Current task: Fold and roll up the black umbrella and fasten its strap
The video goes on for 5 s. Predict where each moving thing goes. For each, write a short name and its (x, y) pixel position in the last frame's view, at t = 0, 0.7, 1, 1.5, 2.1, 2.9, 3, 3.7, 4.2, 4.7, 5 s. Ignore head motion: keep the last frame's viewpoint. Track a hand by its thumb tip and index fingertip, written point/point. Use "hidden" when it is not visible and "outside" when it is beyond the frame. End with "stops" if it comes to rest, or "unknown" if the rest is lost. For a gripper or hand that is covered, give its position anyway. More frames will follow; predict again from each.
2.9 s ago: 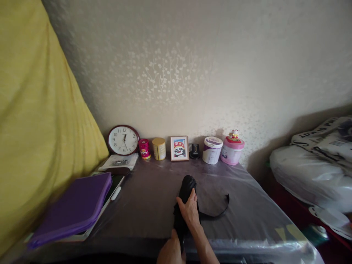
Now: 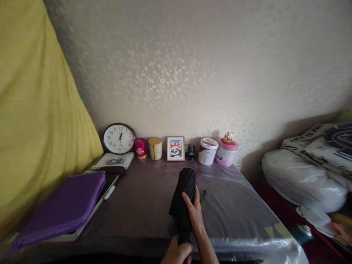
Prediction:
black folding umbrella: (183, 199) (187, 203) (186, 205) (185, 204) (184, 204) (182, 206) (182, 207) (182, 207) (183, 208) (183, 206) (181, 204)
left hand: (193, 243)/(192, 247) (193, 240)/(192, 254) (191, 246)/(192, 238) unknown
right hand: (186, 194)/(195, 185) (190, 193)/(193, 187) (186, 194)/(195, 187) (188, 194)/(192, 189) (184, 195)/(194, 187) (182, 196)/(187, 191) (183, 196)/(187, 192) (182, 197)/(186, 192) (185, 196)/(183, 195) stops

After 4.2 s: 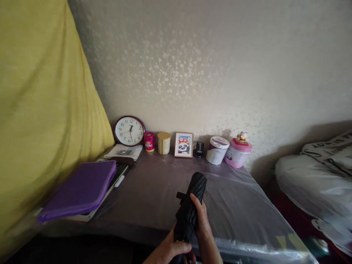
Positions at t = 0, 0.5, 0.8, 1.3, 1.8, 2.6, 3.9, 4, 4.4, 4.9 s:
black folding umbrella: (190, 206) (189, 204) (188, 201) (188, 197) (186, 200) (186, 200) (184, 203) (185, 203) (183, 200) (182, 200)
left hand: (190, 244)/(189, 223) (184, 242)/(175, 212) (176, 234)/(172, 204) (183, 215)/(178, 196) (180, 215)/(179, 198) (180, 216)/(182, 202) (175, 222)/(175, 203) (174, 227)/(177, 204) (164, 230)/(177, 205) (161, 232)/(174, 204)
right hand: (193, 195)/(190, 192) (190, 197)/(192, 191) (192, 194)/(191, 191) (187, 194)/(188, 192) (188, 198)/(193, 191) (192, 207)/(191, 207) (200, 197)/(200, 197) (197, 196)/(196, 195) (182, 197)/(179, 189) (181, 196)/(177, 196)

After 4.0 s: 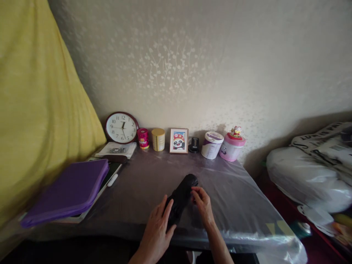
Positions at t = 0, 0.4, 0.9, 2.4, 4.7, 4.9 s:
black folding umbrella: (180, 198) (179, 196) (178, 196) (175, 196) (183, 185) (181, 187)
left hand: (170, 222)/(172, 200) (160, 225)/(172, 201) (157, 227)/(169, 200) (151, 217)/(164, 193) (176, 204)/(171, 211) (176, 205)/(173, 207)
right hand: (193, 191)/(191, 190) (178, 192)/(175, 185) (176, 192)/(173, 192) (208, 197)/(205, 198) (197, 187)/(196, 195) (199, 197)/(201, 202)

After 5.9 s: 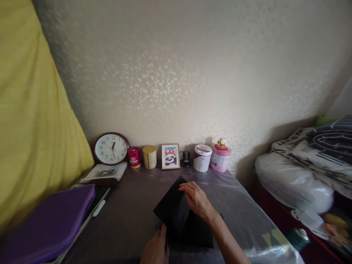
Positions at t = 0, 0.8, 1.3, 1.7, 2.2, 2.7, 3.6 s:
black folding umbrella: (179, 213) (179, 215) (180, 218) (178, 218) (178, 220) (180, 218) (182, 219)
left hand: (163, 248)/(166, 222) (160, 248)/(164, 224) (158, 250)/(164, 223) (159, 260)/(166, 230) (166, 257)/(168, 221) (165, 252)/(167, 221) (167, 247)/(163, 221)
right hand: (186, 192)/(178, 191) (190, 197)/(184, 196) (181, 193)/(177, 192) (172, 191)/(170, 192) (172, 194)/(170, 196) (167, 214)/(166, 217) (192, 180)/(190, 181)

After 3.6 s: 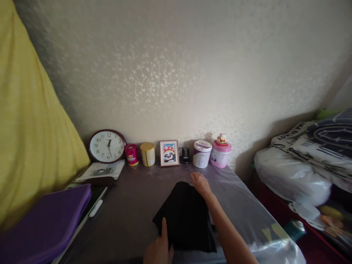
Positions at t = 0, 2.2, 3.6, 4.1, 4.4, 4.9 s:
black folding umbrella: (182, 216) (179, 206) stops
left hand: (168, 245)/(163, 219) (174, 225)/(174, 215) (166, 234)/(171, 213) (166, 233)/(169, 210) stops
right hand: (192, 177)/(190, 177) (162, 206)/(160, 212) (205, 192)/(203, 191) (202, 207)/(202, 203) (202, 205)/(201, 203) (193, 202)/(193, 197)

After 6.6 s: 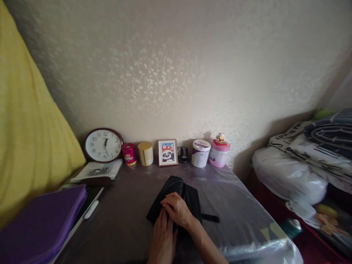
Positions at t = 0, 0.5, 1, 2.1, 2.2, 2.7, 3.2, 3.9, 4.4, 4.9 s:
left hand: (170, 228)/(172, 212) (169, 228)/(171, 210) (170, 227)/(170, 210) (167, 238)/(165, 210) (168, 238)/(165, 211) (164, 239)/(166, 211) (163, 239)/(165, 215) (170, 232)/(172, 218) (170, 228)/(175, 210) (170, 231)/(174, 210)
right hand: (164, 204)/(159, 205) (168, 187)/(165, 189) (194, 183)/(193, 181) (182, 195)/(183, 187) (186, 195)/(186, 189) (189, 195)/(189, 191) (167, 185)/(169, 180) (163, 191)/(166, 186) (163, 192)/(165, 186) (173, 195)/(170, 188)

